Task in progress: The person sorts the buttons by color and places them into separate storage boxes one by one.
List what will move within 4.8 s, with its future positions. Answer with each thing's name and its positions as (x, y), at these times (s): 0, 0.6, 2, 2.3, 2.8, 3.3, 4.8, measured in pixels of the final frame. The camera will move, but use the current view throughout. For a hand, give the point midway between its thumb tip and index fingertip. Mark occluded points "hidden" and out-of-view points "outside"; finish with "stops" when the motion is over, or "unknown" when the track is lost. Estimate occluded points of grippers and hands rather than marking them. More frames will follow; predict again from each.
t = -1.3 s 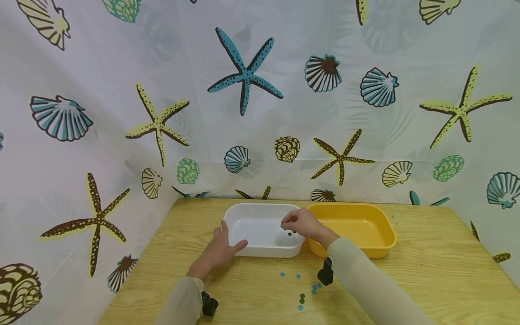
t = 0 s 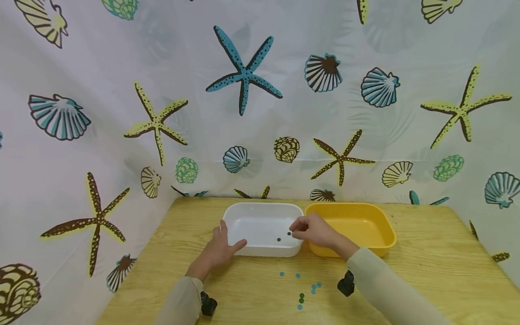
dark green button: (301, 295) (301, 295) (301, 295) (301, 295) (301, 295) (302, 291) (296, 245)
right hand: (275, 226) (282, 250) (283, 282) (283, 282) (283, 282) (285, 278) (279, 236)

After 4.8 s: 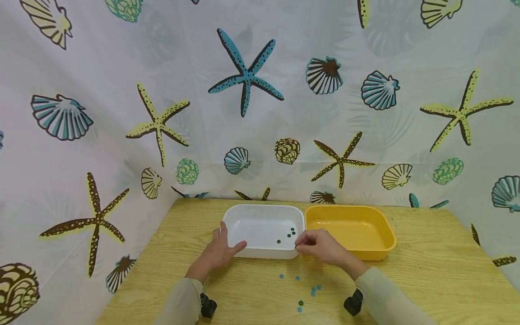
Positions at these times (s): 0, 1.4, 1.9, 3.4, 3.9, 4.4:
dark green button: (296, 247) (290, 225) (287, 222) (283, 235) stops
right hand: (279, 238) (274, 218) (271, 215) (276, 218) (280, 231) (279, 253)

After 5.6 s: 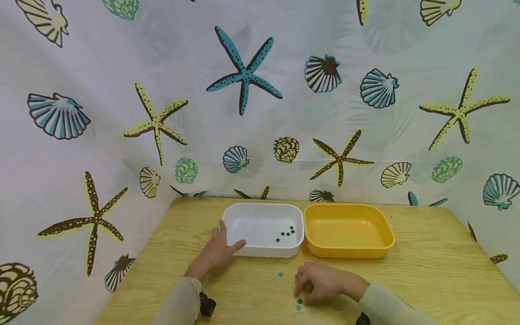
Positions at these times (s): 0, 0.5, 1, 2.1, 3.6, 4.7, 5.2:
dark green button: (300, 302) (300, 302) (300, 302) (300, 283) (297, 232) (291, 224) (289, 224)
right hand: (283, 285) (282, 286) (282, 288) (283, 270) (281, 224) (276, 218) (273, 217)

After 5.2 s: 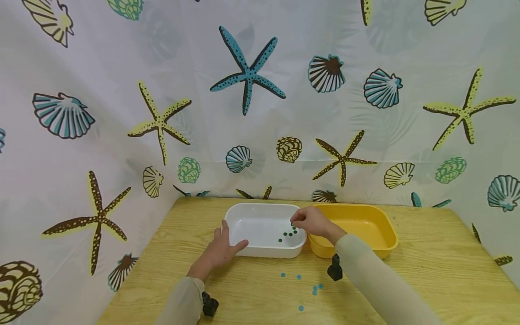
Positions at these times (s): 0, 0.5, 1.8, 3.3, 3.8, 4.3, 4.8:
dark green button: (292, 224) (294, 242) stops
left hand: (226, 223) (226, 223) (225, 218) (268, 259) (267, 263) stops
right hand: (275, 217) (276, 217) (298, 219) (359, 223) stops

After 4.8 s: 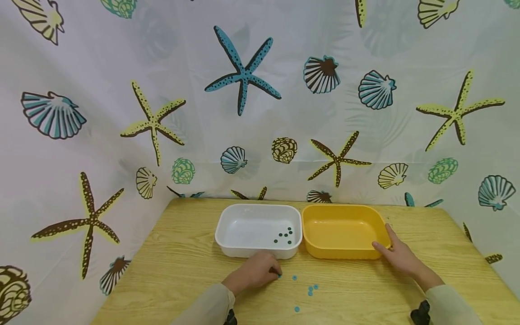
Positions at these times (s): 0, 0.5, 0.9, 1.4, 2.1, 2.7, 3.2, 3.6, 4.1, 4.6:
light blue button: (279, 276) (279, 276) (278, 276) (283, 272) (294, 251) (301, 232) (308, 219) hidden hidden hidden
left hand: (265, 265) (265, 265) (264, 265) (267, 260) (278, 243) (284, 224) (291, 212) stops

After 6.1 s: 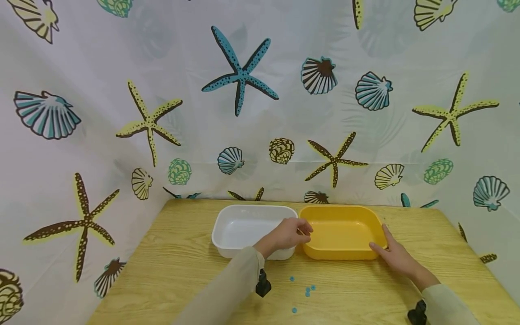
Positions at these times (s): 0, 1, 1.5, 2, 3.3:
left hand: (292, 228) (288, 262) (280, 263) (278, 266) (275, 268)

